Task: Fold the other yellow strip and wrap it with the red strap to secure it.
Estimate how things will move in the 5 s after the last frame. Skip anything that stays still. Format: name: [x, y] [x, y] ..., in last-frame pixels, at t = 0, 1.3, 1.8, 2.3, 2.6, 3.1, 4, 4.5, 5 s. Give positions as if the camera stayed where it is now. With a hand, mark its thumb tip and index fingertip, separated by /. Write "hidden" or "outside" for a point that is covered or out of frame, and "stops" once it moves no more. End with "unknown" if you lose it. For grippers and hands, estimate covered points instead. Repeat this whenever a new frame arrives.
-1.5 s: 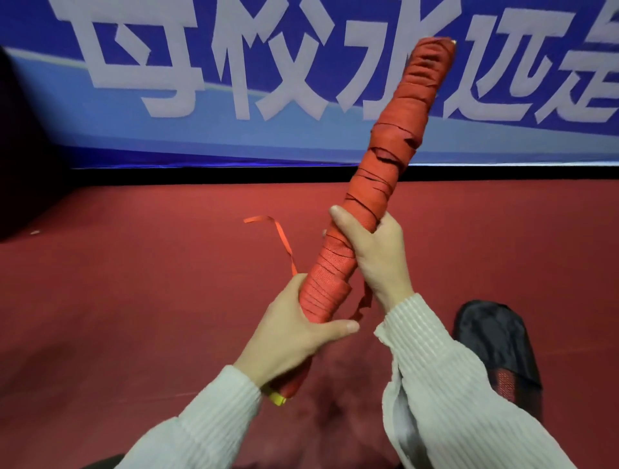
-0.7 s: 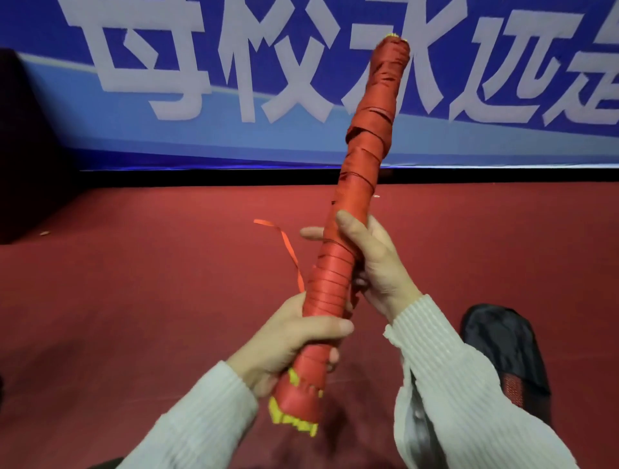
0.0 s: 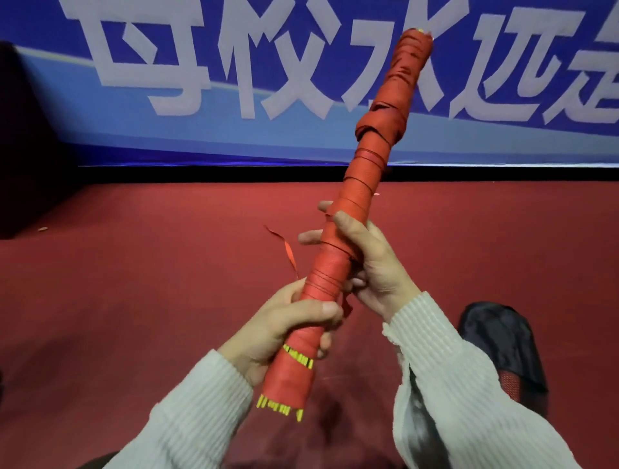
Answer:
yellow strips wrapped in red strap: [346, 220] [345, 216] [349, 196] [351, 184] [347, 185] [353, 205] [356, 190] [345, 196] [351, 183]
left hand: [345, 314]/[351, 293] [344, 319]/[345, 294] [356, 318]/[332, 293] [338, 325]/[343, 299] [359, 304]/[345, 291] [340, 317]/[338, 286] [354, 310]/[326, 271] [344, 317]/[347, 296] [354, 308]/[333, 281]
right hand: [325, 220]/[324, 215] [329, 219]/[327, 216] [307, 229]/[330, 220] [332, 220]/[326, 214] [326, 219]/[333, 204] [325, 229]/[318, 220] [312, 226]/[336, 229] [319, 224]/[307, 224] [301, 229]/[325, 224]

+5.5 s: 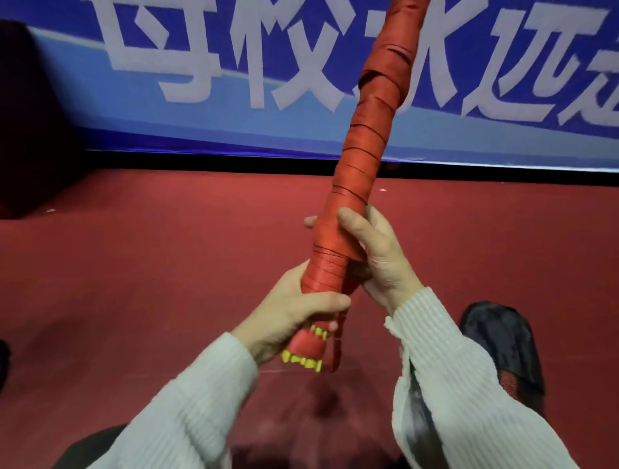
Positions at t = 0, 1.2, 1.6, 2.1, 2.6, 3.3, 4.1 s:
yellow strips wrapped in red strap: [356, 174] [373, 154] [381, 156] [349, 167] [345, 151] [355, 157] [337, 178]
left hand: [352, 302]/[349, 279] [358, 298]/[331, 275] [345, 293]/[320, 268] [349, 309]/[342, 295] [360, 293]/[340, 272] [359, 294]/[345, 279] [357, 275]/[341, 267]
right hand: [327, 215]/[330, 210] [310, 216]/[337, 214] [307, 222]/[327, 222] [313, 233]/[309, 218] [307, 223]/[327, 212] [315, 208]/[327, 218] [336, 204]/[349, 203]

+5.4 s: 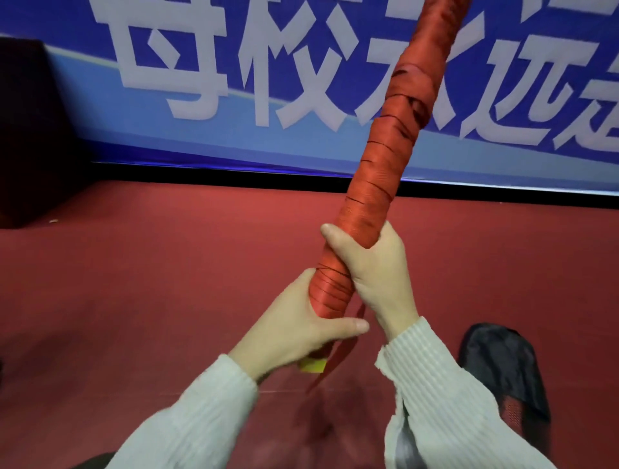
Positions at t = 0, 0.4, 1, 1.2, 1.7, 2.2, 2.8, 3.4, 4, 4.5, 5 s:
yellow strips wrapped in red strap: [376, 179] [375, 187] [377, 185] [364, 187] [330, 208] [355, 208] [387, 181] [390, 191] [310, 172] [300, 172] [299, 172]
left hand: [365, 327]/[342, 294] [359, 320]/[337, 293] [353, 317]/[330, 284] [343, 329]/[344, 303] [311, 292]/[291, 277] [360, 313]/[356, 303] [371, 326]/[348, 285] [365, 339]/[366, 311] [330, 277]/[319, 268] [295, 275]/[299, 267] [283, 282]/[290, 275]
right hand: [324, 230]/[342, 231] [325, 235]/[335, 230] [316, 238]/[330, 247] [319, 248]/[325, 235] [320, 222]/[321, 240] [354, 233]/[351, 229] [346, 215]/[355, 233] [349, 227]/[349, 232] [324, 230]/[334, 228] [268, 267]/[309, 264] [279, 261]/[298, 272]

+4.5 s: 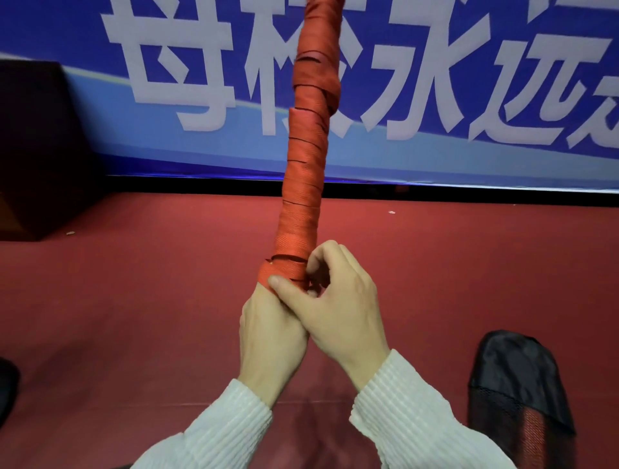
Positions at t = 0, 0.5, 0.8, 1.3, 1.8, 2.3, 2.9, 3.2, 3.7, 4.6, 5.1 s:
yellow strips wrapped in red strap: [304, 184] [302, 183] [322, 213] [352, 249] [313, 240] [309, 229] [309, 234] [332, 242] [316, 255] [300, 238] [318, 238]
left hand: [301, 286]/[305, 278] [290, 293]/[296, 286] [328, 297]/[303, 298] [334, 323]/[306, 309] [323, 297]/[312, 273] [309, 274]/[307, 269] [316, 280]/[302, 260] [322, 277]/[326, 266] [312, 278]/[320, 279] [307, 278]/[303, 258] [324, 301]/[313, 282]
right hand: [272, 280]/[314, 276] [283, 273]/[303, 284] [318, 246]/[325, 258] [349, 248]/[354, 259] [338, 262]/[346, 270] [318, 267]/[314, 261] [325, 259]/[325, 265] [341, 258]/[339, 269] [326, 269]/[325, 275] [319, 263]/[317, 265] [342, 261]/[359, 251]

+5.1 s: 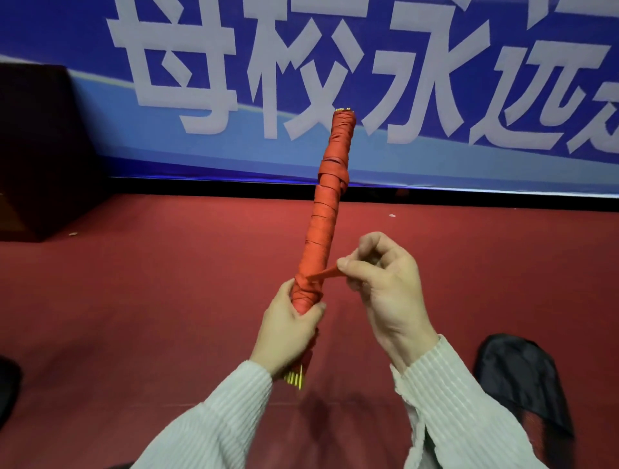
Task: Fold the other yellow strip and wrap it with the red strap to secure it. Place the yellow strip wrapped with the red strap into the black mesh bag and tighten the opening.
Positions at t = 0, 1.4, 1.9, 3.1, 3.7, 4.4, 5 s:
yellow strips wrapped in red strap: [317, 244] [418, 243] [563, 368] outside outside outside outside
black mesh bag: [525, 398] [525, 398] [525, 398] outside outside outside outside
left hand: [322, 305]/[312, 286] [415, 325]/[390, 297] [490, 432]/[474, 409] outside outside outside outside
right hand: [340, 267]/[357, 257] [409, 251]/[433, 254] [517, 391]/[536, 388] outside outside outside outside

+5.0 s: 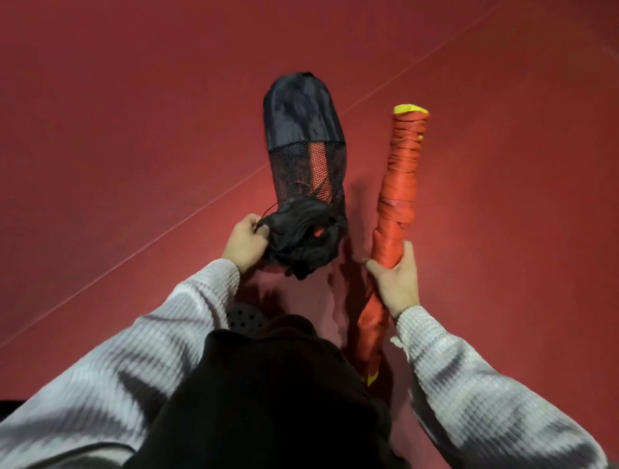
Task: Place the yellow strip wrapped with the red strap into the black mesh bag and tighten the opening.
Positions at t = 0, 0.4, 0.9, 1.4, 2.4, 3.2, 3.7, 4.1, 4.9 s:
yellow strips wrapped in red strap: [389, 242] [339, 282] [333, 297] [336, 264] [318, 256] [316, 178] [276, 189] [272, 185] [270, 182]
black mesh bag: [306, 169] [306, 161] [302, 165] [309, 177] [301, 185] [302, 178] [297, 188] [288, 181] [284, 175]
left hand: [263, 228]/[266, 232] [272, 197]/[276, 214] [289, 206]/[294, 204] [326, 262]/[333, 260] [279, 241]/[293, 239] [293, 251]/[307, 235] [270, 237]/[267, 224] [244, 234]/[248, 227] [254, 235]/[260, 230]
right hand: [364, 261]/[384, 248] [322, 302]/[337, 286] [335, 332]/[344, 318] [320, 254]/[336, 253] [307, 300]/[317, 296] [319, 236]/[325, 231] [346, 277]/[344, 279] [305, 281]/[294, 260] [269, 270]/[284, 266]

